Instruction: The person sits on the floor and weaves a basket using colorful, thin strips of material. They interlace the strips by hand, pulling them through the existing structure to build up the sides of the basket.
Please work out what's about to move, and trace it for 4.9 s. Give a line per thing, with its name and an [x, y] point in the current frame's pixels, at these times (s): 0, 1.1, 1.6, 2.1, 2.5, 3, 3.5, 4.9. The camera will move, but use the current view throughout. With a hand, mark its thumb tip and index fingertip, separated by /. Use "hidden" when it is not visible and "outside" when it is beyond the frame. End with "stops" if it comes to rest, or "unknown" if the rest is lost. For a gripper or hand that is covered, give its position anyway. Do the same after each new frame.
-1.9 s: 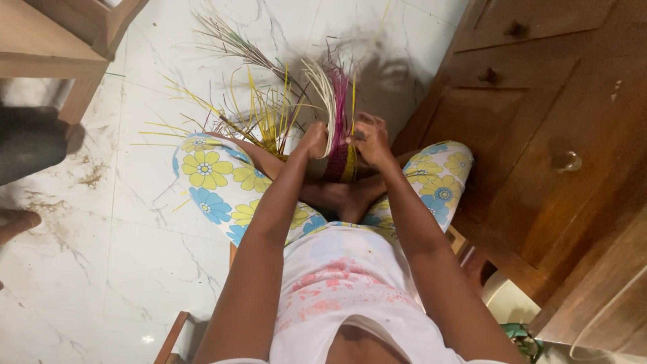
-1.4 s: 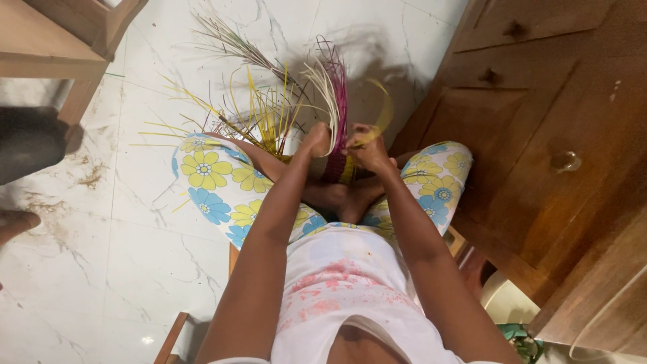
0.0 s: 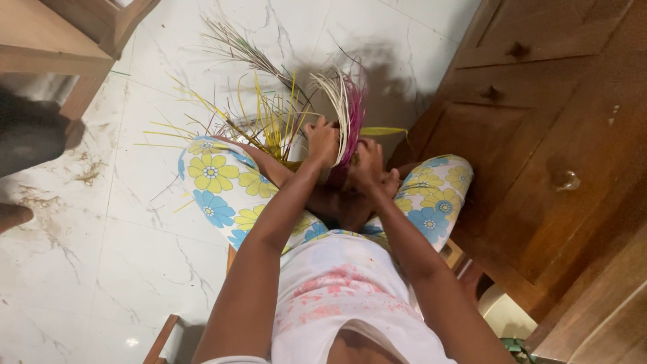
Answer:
striped woven basket with loose strands: [337, 167] [337, 171] [333, 162] [327, 157] stops
left hand: [342, 142]/[340, 143] [318, 15]/[289, 17] [364, 186]/[366, 172] [322, 140]/[309, 134] [324, 142]/[319, 143] outside [328, 141]/[322, 136] [379, 17]/[379, 27]
right hand: [343, 153]/[348, 150] [448, 293]/[461, 301] [421, 155]/[426, 153] [336, 146]/[347, 127] [335, 143]/[343, 129] [335, 158]/[337, 139] [333, 144]/[341, 127] [337, 133]/[346, 137]

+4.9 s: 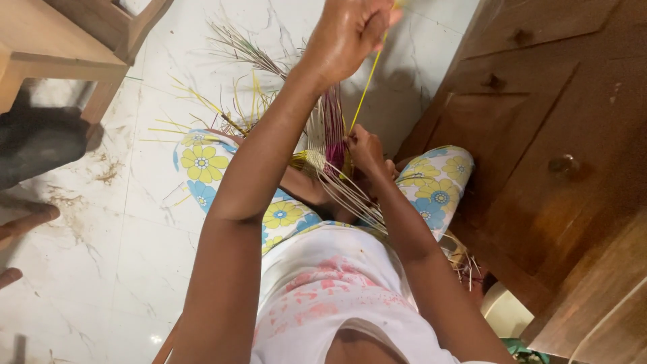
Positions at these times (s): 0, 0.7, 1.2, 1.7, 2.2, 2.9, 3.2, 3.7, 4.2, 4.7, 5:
left hand: [376, 21]/[376, 30] [342, 135]/[343, 144] [341, 137]/[345, 143] [383, 138]/[380, 138] [341, 137]/[342, 146] [402, 104]/[407, 100] [342, 141]/[343, 151] [388, 129]/[390, 136] [346, 143]/[345, 150] [333, 145]/[330, 144] [182, 165]/[183, 167]
right hand: [345, 137]/[354, 140] [350, 137]/[352, 136] [342, 138]/[345, 137] [358, 142]/[360, 145] [346, 133]/[349, 132] [350, 139]/[352, 139] [345, 136]/[347, 135] [346, 152]/[351, 149] [343, 136]/[348, 138] stops

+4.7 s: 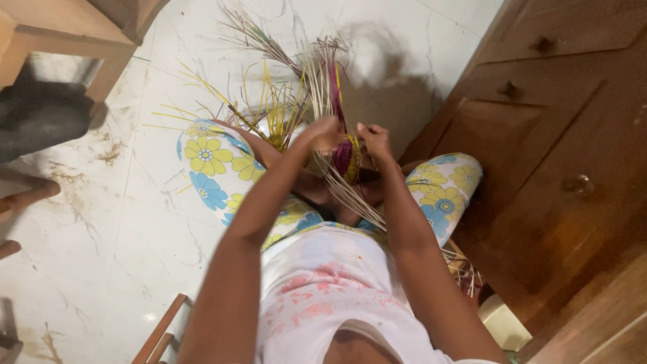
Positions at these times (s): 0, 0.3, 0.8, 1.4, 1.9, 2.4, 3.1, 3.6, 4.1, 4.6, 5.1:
striped woven basket with loose strands: [342, 158] [339, 155] [346, 154] [345, 154] [335, 142] [345, 133] [331, 146] [331, 141] [332, 150] [335, 155] [338, 159]
left hand: [341, 138]/[338, 137] [187, 148]/[187, 151] [346, 140]/[343, 145] [318, 145]/[314, 146] [308, 129]/[305, 127] [220, 96]/[219, 92] [199, 162]/[188, 161] [203, 162]/[197, 163] [203, 170]/[202, 175] [224, 105]/[217, 92] [326, 131]/[320, 128]
right hand: [355, 128]/[358, 130] [353, 132]/[355, 128] [355, 140]/[356, 135] [357, 141]/[366, 118] [351, 129]/[349, 119] [362, 121]/[359, 114] [349, 132]/[346, 123] [349, 130]/[345, 119] [348, 140]/[345, 128] [346, 151]/[353, 131] [349, 148]/[352, 133]

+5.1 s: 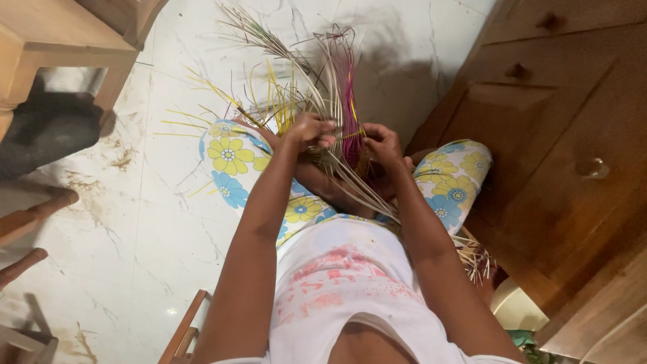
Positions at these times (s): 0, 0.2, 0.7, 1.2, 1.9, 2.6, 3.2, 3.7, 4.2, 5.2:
striped woven basket with loose strands: [348, 152] [347, 154] [341, 162] [351, 166] [336, 162] [349, 165] [339, 160] [351, 165] stops
left hand: [334, 123]/[327, 120] [336, 98]/[335, 102] [326, 156]/[327, 150] [333, 153]/[336, 149] [334, 152]/[334, 148] [333, 153]/[332, 149] [334, 145]/[330, 142] [339, 144]/[334, 140] [343, 139]/[336, 139] [343, 145]/[338, 145]
right hand: [358, 139]/[361, 123] [363, 139]/[363, 124] [341, 161]/[329, 156] [364, 151]/[368, 138] [332, 149]/[342, 152] [341, 133]/[345, 130] [333, 152]/[341, 150] [337, 135]/[344, 127] [330, 126]/[345, 113] [347, 141]/[355, 136]

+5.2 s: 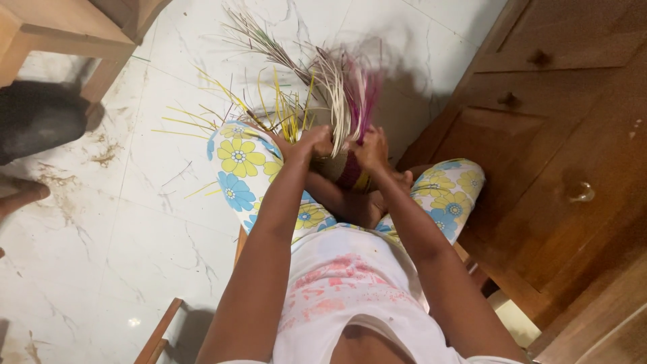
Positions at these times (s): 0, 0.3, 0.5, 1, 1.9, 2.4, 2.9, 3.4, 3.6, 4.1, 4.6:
right hand: [344, 144]/[352, 140] [335, 131]/[342, 127] [346, 156]/[349, 150] [344, 151]/[344, 146] [344, 131]/[349, 126] [346, 154]/[348, 149] [344, 154]/[348, 152] [345, 142]/[346, 138] [348, 152]/[347, 149] [349, 147]/[355, 145] [345, 150]/[347, 145]

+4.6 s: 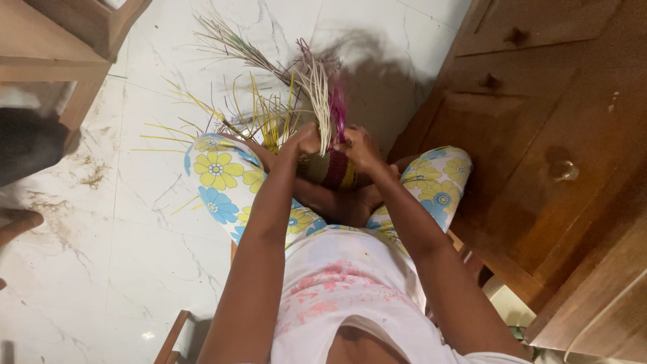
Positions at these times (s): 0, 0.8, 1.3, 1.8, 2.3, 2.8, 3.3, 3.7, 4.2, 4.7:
right hand: [333, 148]/[335, 143] [335, 152]/[336, 150] [335, 142]/[340, 134] [332, 122]/[338, 119] [337, 137]/[345, 132] [339, 150]/[339, 144] [340, 137]/[345, 133] [338, 146]/[342, 144] [343, 149]/[344, 150] [344, 132]/[344, 129]

